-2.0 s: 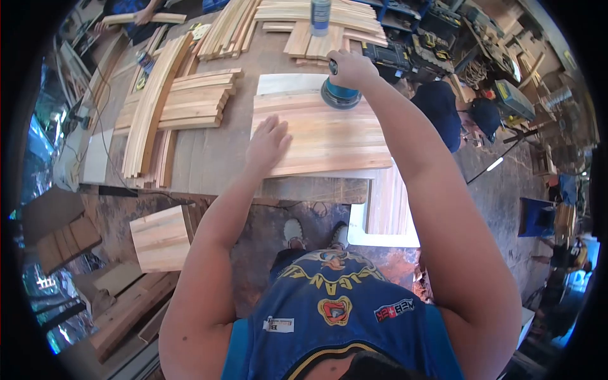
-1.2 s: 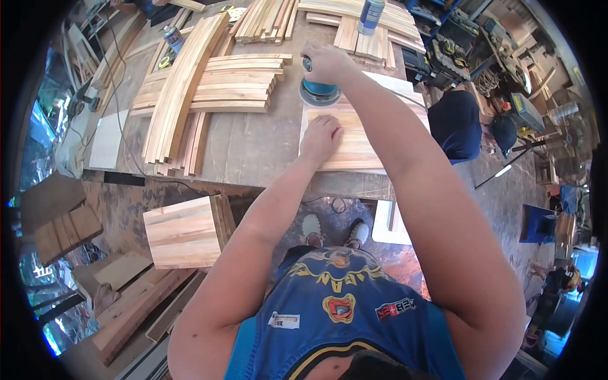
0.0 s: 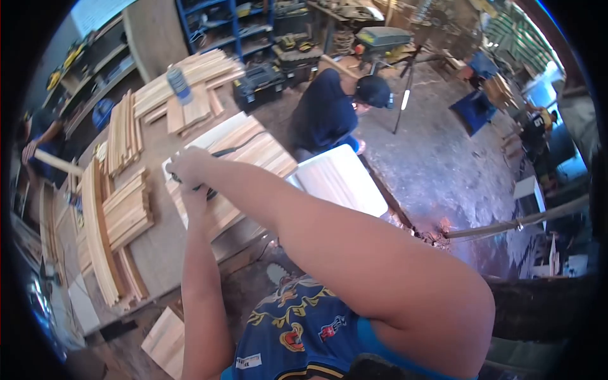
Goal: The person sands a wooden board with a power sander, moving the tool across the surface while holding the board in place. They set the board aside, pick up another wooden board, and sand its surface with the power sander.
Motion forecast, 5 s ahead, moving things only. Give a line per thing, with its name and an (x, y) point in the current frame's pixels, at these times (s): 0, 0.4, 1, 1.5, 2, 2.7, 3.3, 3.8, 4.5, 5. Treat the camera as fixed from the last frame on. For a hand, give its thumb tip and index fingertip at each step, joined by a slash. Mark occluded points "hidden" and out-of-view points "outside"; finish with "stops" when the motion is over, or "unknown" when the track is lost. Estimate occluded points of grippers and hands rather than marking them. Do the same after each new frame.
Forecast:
teal power sander: (195, 180) (219, 162) (238, 145) (211, 163) (178, 189) (188, 177) (235, 142) (247, 125) (248, 127) (241, 139)
left hand: (207, 178)/(199, 173) (232, 161)/(221, 155) (247, 140)/(226, 135) (223, 157)/(203, 152) (189, 183)/(173, 182) (202, 190)/(177, 183) (219, 197)/(194, 193) (215, 198)/(200, 193) (215, 198)/(202, 193) (212, 200)/(209, 201)
right hand: (186, 186)/(178, 171) (207, 165)/(197, 152) (222, 142)/(211, 130) (196, 162)/(185, 152) (162, 191)/(153, 180) (176, 173)/(167, 162) (224, 137)/(212, 123) (236, 120)/(224, 106) (239, 120)/(229, 107) (233, 131)/(224, 118)

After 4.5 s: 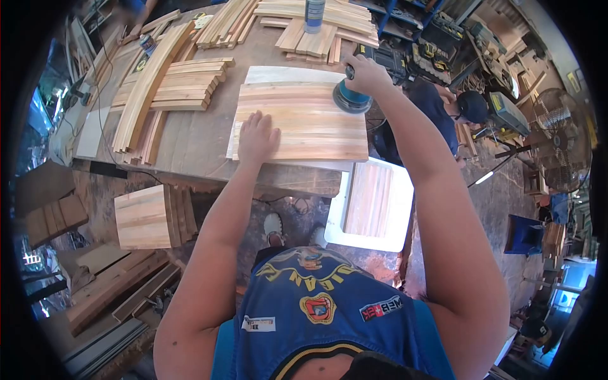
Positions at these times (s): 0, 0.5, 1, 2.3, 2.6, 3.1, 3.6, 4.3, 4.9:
teal power sander: (352, 94) (339, 99) (280, 104) (262, 113) (282, 115) (271, 113) (247, 101) (272, 104) (314, 112)
left hand: (276, 130)/(268, 116) (272, 130)/(269, 128) (277, 138)/(275, 138) (277, 111)/(260, 98) (296, 115)/(277, 99) (286, 112)/(267, 96) (261, 101)/(246, 91) (283, 109)/(272, 94) (323, 112)/(312, 101)
right hand: (349, 82)/(348, 64) (337, 87)/(337, 70) (274, 94)/(272, 77) (247, 105)/(241, 88) (266, 108)/(261, 89) (254, 103)/(250, 87) (230, 93)/(229, 79) (258, 104)/(257, 84) (307, 107)/(303, 89)

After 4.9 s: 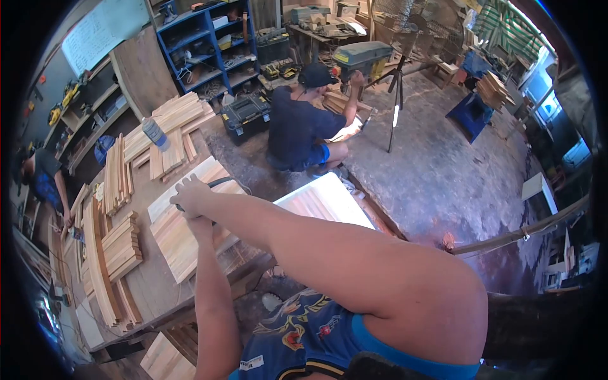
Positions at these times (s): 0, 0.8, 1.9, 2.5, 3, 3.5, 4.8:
teal power sander: (198, 210) (181, 222) (167, 237) (193, 211) (198, 201) (209, 181) (206, 200)
left hand: (206, 203)/(195, 201) (189, 214)/(181, 211) (177, 230)/(168, 229) (204, 206)/(185, 203) (203, 221)/(184, 210) (179, 238)/(163, 235) (165, 247)/(158, 244)
right hand: (185, 213)/(174, 203) (167, 224)/(157, 210) (152, 243)/(141, 230) (178, 213)/(167, 203) (187, 199)/(174, 187) (199, 177)/(189, 165) (198, 196)/(186, 184)

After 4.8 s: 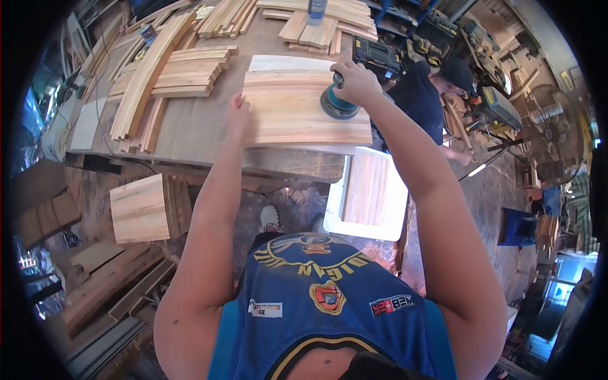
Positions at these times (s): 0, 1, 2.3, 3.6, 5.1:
teal power sander: (340, 99) (245, 109) (261, 103) (255, 104) (282, 106)
left hand: (248, 102)/(240, 94) (260, 107)/(240, 90) (264, 113)/(248, 97) (250, 143)/(245, 139) (295, 116)/(280, 88)
right hand: (337, 88)/(334, 70) (232, 103)/(224, 87) (248, 95)/(242, 76) (246, 93)/(242, 76) (269, 95)/(267, 79)

